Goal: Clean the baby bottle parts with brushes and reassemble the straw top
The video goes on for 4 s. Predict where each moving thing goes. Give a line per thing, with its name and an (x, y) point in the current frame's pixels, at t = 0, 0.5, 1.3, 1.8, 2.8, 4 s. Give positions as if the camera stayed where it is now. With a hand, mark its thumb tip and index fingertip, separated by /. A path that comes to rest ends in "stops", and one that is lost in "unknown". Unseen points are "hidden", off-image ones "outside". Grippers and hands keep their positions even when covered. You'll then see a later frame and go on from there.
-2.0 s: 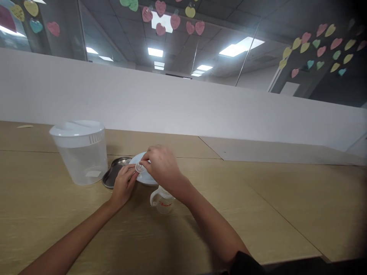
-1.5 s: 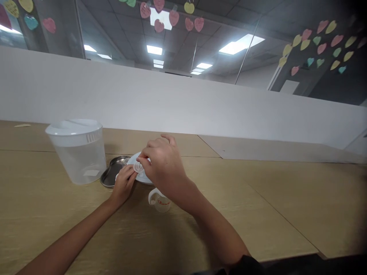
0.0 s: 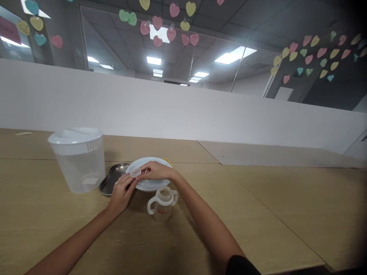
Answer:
thin wire straw brush: (149, 169) (141, 180) stops
clear straw with disc and weighted ball: (138, 173) (151, 174) (151, 181) (152, 158) (156, 174) (163, 193)
bottle nipple with white screw collar: hidden (120, 182) (121, 176) (122, 172) (123, 175) (125, 168)
left hand: (138, 180)/(141, 177) (117, 167)/(122, 167) (121, 177)/(126, 169) (124, 178)/(125, 168) (123, 181)/(125, 171) (121, 174)/(122, 167)
right hand: (137, 179)/(136, 179) (145, 166)/(143, 170) (150, 179)/(150, 182) (150, 154)/(148, 161) (155, 173)/(154, 180) (166, 187)/(159, 185)

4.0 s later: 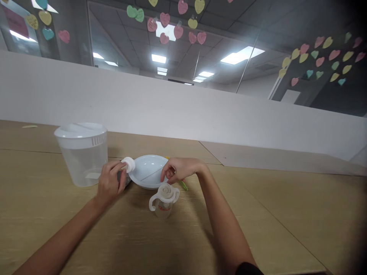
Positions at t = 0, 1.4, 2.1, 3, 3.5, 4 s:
bottle nipple with white screw collar: (128, 164) (149, 176) (151, 177) (163, 166) (167, 182) (167, 185)
left hand: (124, 171)/(126, 164) (137, 181)/(143, 180) (139, 182)/(144, 181) (145, 188)/(147, 173) (158, 204)/(158, 179) (157, 198)/(157, 183)
right hand: (168, 185)/(162, 183) (153, 187)/(138, 176) (154, 189)/(141, 178) (164, 179)/(158, 166) (169, 190)/(162, 178) (169, 191)/(164, 181)

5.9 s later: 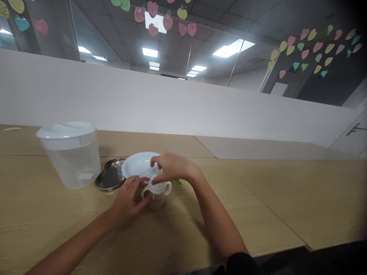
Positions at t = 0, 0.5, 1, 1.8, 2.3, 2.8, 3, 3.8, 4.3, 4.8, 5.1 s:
clear dome bottle cap: (116, 167) (116, 167) (116, 167) (116, 167) (117, 170) (130, 168) (133, 164) (157, 173) stops
left hand: (149, 194)/(149, 180) (153, 196)/(150, 176) (153, 197)/(150, 175) (115, 165)/(119, 158) (121, 171)/(118, 167) (128, 176)/(120, 167) (131, 180)/(117, 162) (153, 196)/(152, 173) (153, 196)/(153, 180) stops
right hand: (154, 184)/(152, 170) (148, 181)/(153, 174) (153, 189)/(150, 172) (149, 190)/(149, 170) (150, 191)/(149, 170) (134, 180)/(130, 155) (138, 174)/(126, 153) (162, 183)/(153, 174) (162, 187)/(153, 174) stops

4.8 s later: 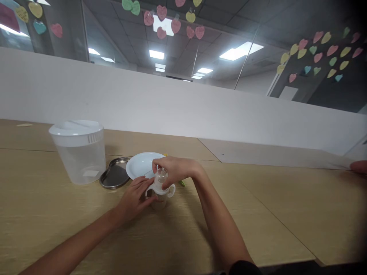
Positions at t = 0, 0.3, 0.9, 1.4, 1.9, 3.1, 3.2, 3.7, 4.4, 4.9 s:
clear dome bottle cap: (161, 176) (161, 175) (161, 174) (161, 173) (162, 174) (163, 174) (163, 173) (164, 164) (161, 168) (162, 168)
right hand: (164, 189)/(156, 174) (165, 189)/(156, 174) (162, 181)/(160, 163) (158, 188)/(157, 172) (157, 187)/(158, 177) (158, 187)/(157, 172) (158, 186)/(157, 173) (160, 169)/(161, 157) (152, 170)/(162, 170) (154, 162)/(164, 171)

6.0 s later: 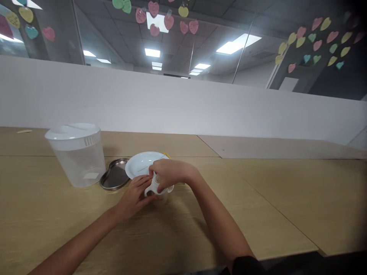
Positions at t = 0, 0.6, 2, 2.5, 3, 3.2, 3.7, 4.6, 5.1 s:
clear straw with disc and weighted ball: hidden hidden (151, 159) (150, 169) hidden hidden hidden (136, 178) hidden
bottle nipple with white screw collar: (157, 182) (160, 180) (157, 145) (152, 159) (148, 166) (148, 166) (148, 165) (144, 189) (143, 173)
left hand: (156, 196)/(159, 183) (156, 197)/(159, 182) (157, 198)/(158, 182) (156, 198)/(157, 181) (156, 199)/(158, 181) (155, 200)/(159, 181) (154, 200)/(159, 181) (155, 199)/(155, 191) (155, 201)/(158, 181)
right hand: (159, 189)/(153, 179) (163, 171)/(152, 171) (162, 137)/(156, 137) (152, 150)/(151, 152) (145, 153)/(154, 159) (145, 155)/(154, 161) (146, 154)/(150, 158) (141, 176)/(146, 180) (137, 159)/(148, 165)

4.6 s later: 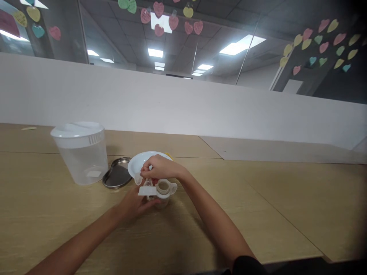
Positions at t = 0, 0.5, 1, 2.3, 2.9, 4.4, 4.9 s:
clear straw with disc and weighted ball: (139, 178) hidden hidden (152, 170) (152, 170) hidden hidden
bottle nipple with white screw collar: (147, 189) (146, 173) (149, 168) (161, 152) (156, 143) (155, 169) (152, 171)
left hand: (157, 199)/(157, 191) (158, 200)/(160, 181) (158, 200)/(161, 182) (158, 200)/(161, 182) (158, 200)/(161, 182) (156, 197)/(158, 178) (156, 196)/(158, 178)
right hand: (144, 176)/(149, 180) (140, 159)/(151, 165) (145, 156)/(151, 161) (161, 136)/(164, 148) (158, 144)/(156, 140) (156, 163)/(147, 169) (154, 166)/(152, 171)

